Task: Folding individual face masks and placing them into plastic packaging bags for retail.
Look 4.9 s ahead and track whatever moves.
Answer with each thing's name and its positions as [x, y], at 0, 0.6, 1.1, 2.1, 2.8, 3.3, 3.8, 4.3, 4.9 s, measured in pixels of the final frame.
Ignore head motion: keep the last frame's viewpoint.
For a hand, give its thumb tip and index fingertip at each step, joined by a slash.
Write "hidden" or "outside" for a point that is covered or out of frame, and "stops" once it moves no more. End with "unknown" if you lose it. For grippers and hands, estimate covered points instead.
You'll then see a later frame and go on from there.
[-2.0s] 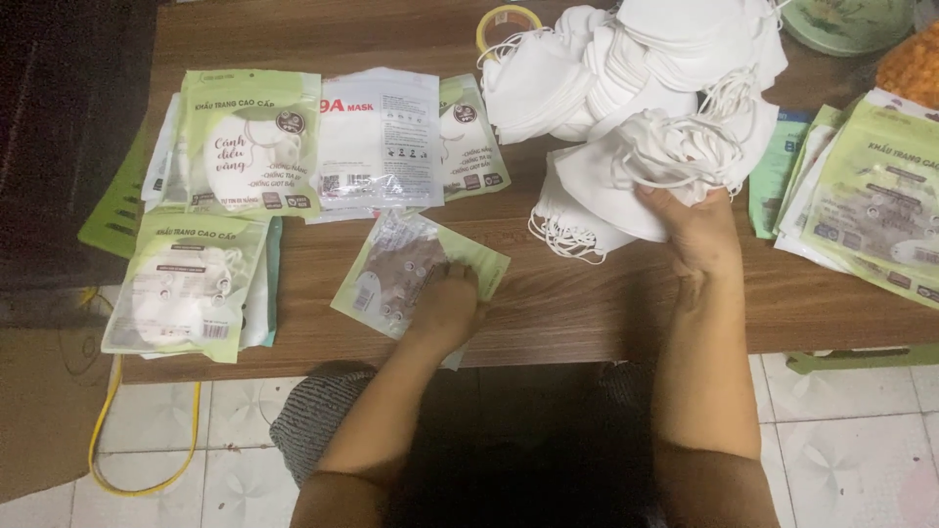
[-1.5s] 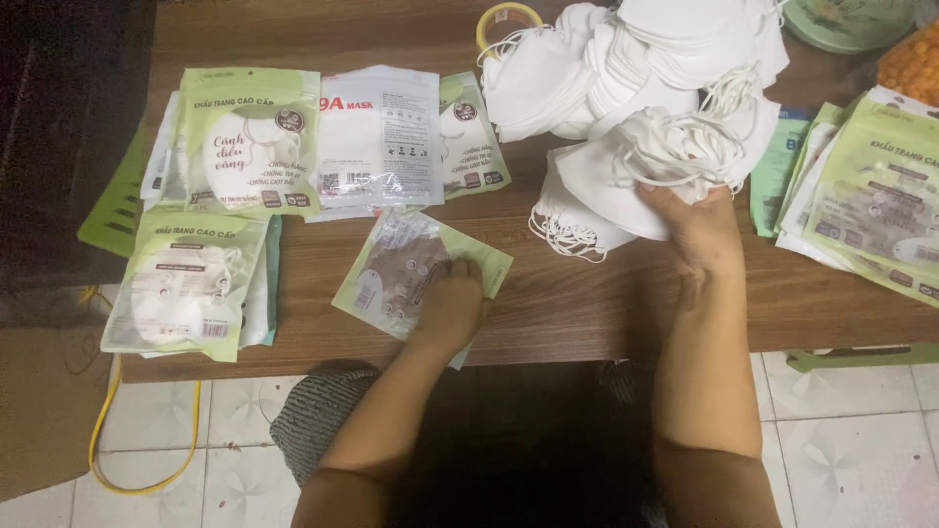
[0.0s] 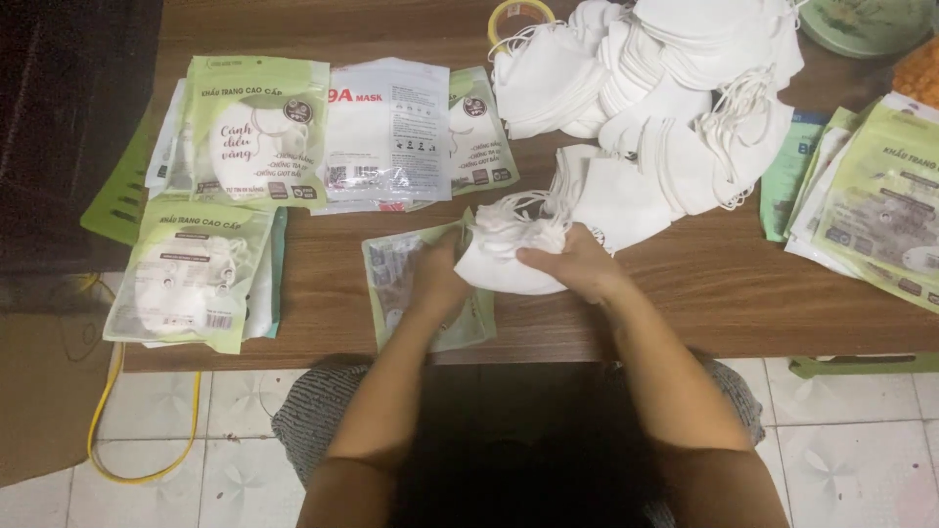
green plastic mask bag: [425, 289] [429, 276] [441, 272] [457, 271] [480, 327] [451, 284] [451, 233] [304, 130] [300, 121]
bundle of folded white masks: [514, 252] [517, 258] [517, 256] [455, 275] [473, 344] [450, 304] [453, 258] [315, 139] [303, 129]
left hand: [495, 257]/[467, 233] [468, 257]/[459, 225] [475, 250]/[464, 211] [513, 273]/[515, 227] [495, 280]/[489, 270] [445, 233]/[451, 230] [343, 221]/[342, 209] [168, 263]/[151, 254] [181, 253]/[173, 242]
right hand: [532, 262]/[540, 236] [521, 261]/[523, 248] [517, 272]/[514, 226] [506, 292]/[499, 275] [522, 323]/[508, 322] [499, 251]/[500, 243] [456, 278]/[456, 257] [326, 135]/[360, 115] [236, 152]/[269, 103]

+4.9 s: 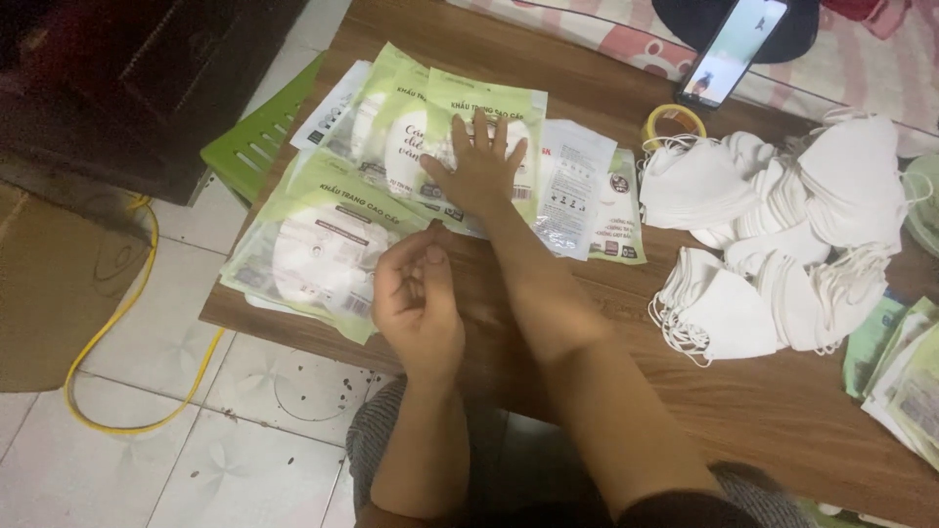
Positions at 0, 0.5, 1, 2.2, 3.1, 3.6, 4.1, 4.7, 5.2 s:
small bunch of folded white masks: hidden hidden [730, 300] [626, 370] [639, 357] [642, 359] [644, 359] [633, 344] [648, 349]
thick stack of white masks: hidden hidden hidden [809, 311] [809, 311] [821, 311] [841, 311] [922, 338] [853, 347]
left hand: [430, 253]/[428, 240] [469, 254]/[467, 240] [603, 290]/[605, 276] [618, 340]/[617, 330] [626, 342]/[629, 331] [633, 343]/[633, 333] [633, 346]/[633, 335] [614, 331]/[609, 319] [629, 330]/[633, 321]
right hand: [420, 155]/[457, 120] [506, 155]/[521, 120] [713, 317]/[743, 277] [631, 367]/[635, 334] [753, 360]/[808, 303] [802, 364]/[809, 310] [771, 345]/[806, 307] [829, 333]/[851, 308] [736, 331]/[774, 299]

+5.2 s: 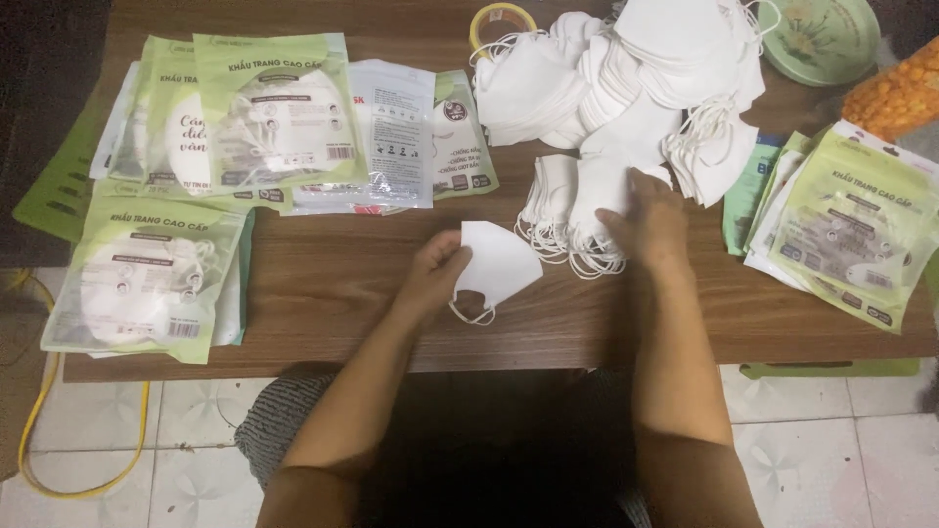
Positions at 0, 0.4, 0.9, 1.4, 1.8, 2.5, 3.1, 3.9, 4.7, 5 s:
small bunch of folded white masks: [496, 264] [488, 266] [473, 255] [490, 264] [488, 256] [485, 254] [478, 247] [494, 271] [491, 264] [489, 262]
folded white mask: hidden [609, 191] [515, 260] [501, 263] hidden hidden hidden hidden hidden hidden
folded white mask: hidden hidden hidden hidden hidden [618, 196] [565, 234] [502, 270] hidden hidden
left hand: [469, 251]/[478, 241] [470, 251]/[475, 247] [459, 238]/[472, 232] [457, 235]/[475, 231] [460, 241]/[468, 232] [463, 240]/[474, 233] [461, 236]/[470, 232] [470, 247]/[480, 241] stops
right hand: [601, 216]/[631, 172] [602, 215]/[626, 181] [509, 265]/[518, 245] [490, 271]/[500, 254] [512, 252]/[520, 224] [608, 207]/[652, 165] [580, 217]/[585, 205] [508, 240]/[510, 232] [604, 203]/[647, 161] [601, 203]/[645, 163]

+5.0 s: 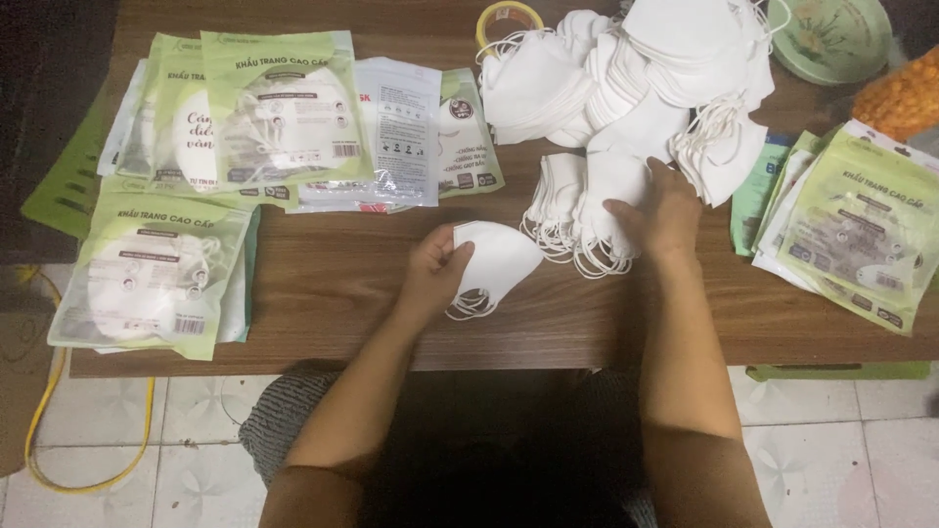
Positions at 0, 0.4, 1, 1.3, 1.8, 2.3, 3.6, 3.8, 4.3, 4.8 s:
small bunch of folded white masks: [494, 261] [493, 259] [475, 258] [496, 265] [499, 262] [499, 261] [494, 267] [491, 261] [494, 264] [487, 251]
folded white mask: hidden [623, 190] [519, 259] [506, 266] hidden hidden hidden hidden hidden hidden
right hand: [607, 204]/[653, 163] [625, 197]/[649, 175] [517, 238]/[523, 234] [507, 249]/[516, 251] [529, 225]/[540, 216] [618, 202]/[645, 172] [505, 246]/[507, 240] [493, 259]/[516, 217] [503, 259]/[506, 240] [611, 219]/[636, 176]

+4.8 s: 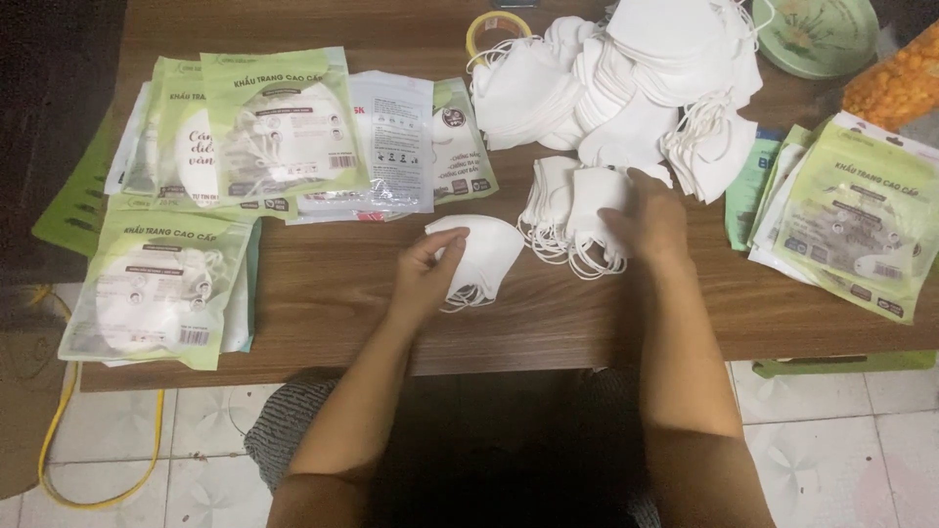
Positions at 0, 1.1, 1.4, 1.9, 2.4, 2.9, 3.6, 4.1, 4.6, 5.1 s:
folded white mask: hidden hidden hidden hidden hidden [611, 206] [508, 278] hidden hidden hidden
left hand: [463, 243]/[468, 233] [478, 254]/[480, 248] [470, 248]/[474, 243] [453, 242]/[461, 237] stops
right hand: [604, 220]/[628, 177] [499, 258]/[499, 246] [597, 209]/[602, 179] [603, 222]/[628, 176] [609, 215]/[629, 180] [624, 195]/[627, 185] [507, 249]/[509, 235] [519, 238]/[523, 221] [595, 223]/[613, 184] [597, 227]/[621, 184]

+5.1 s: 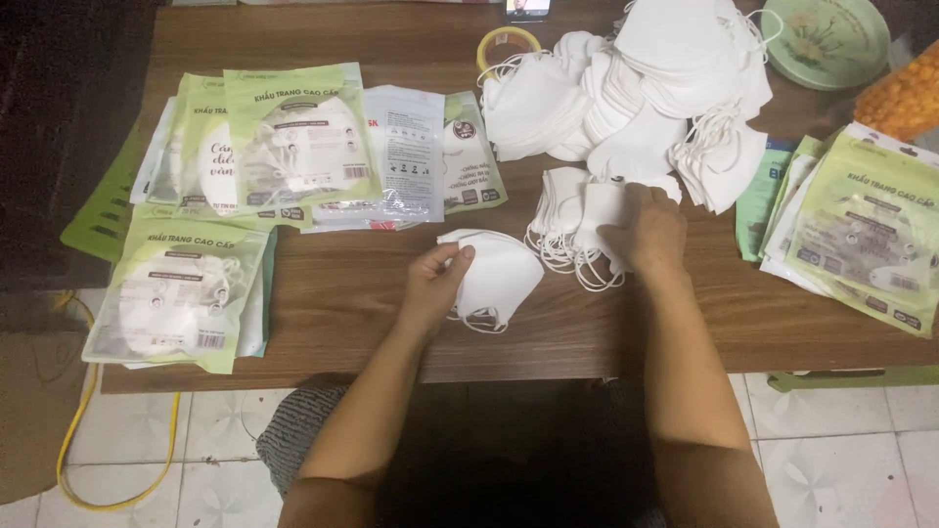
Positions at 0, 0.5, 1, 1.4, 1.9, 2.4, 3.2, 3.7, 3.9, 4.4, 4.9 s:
folded white mask: hidden hidden [608, 224] [550, 281] [516, 298] hidden hidden hidden hidden hidden hidden
left hand: [466, 250]/[473, 249] [467, 251]/[473, 249] [468, 250]/[473, 249] [472, 250]/[477, 249] [486, 261]/[489, 256] [483, 257]/[485, 252] [473, 250]/[478, 249] stops
right hand: [608, 236]/[632, 193] [608, 232]/[626, 200] [611, 221]/[619, 198] [546, 257]/[544, 246] [505, 280]/[505, 268] [616, 224]/[637, 183] [622, 225]/[633, 192] [616, 224]/[627, 199] [618, 224]/[626, 205] [617, 225]/[627, 196] [626, 225]/[624, 200]

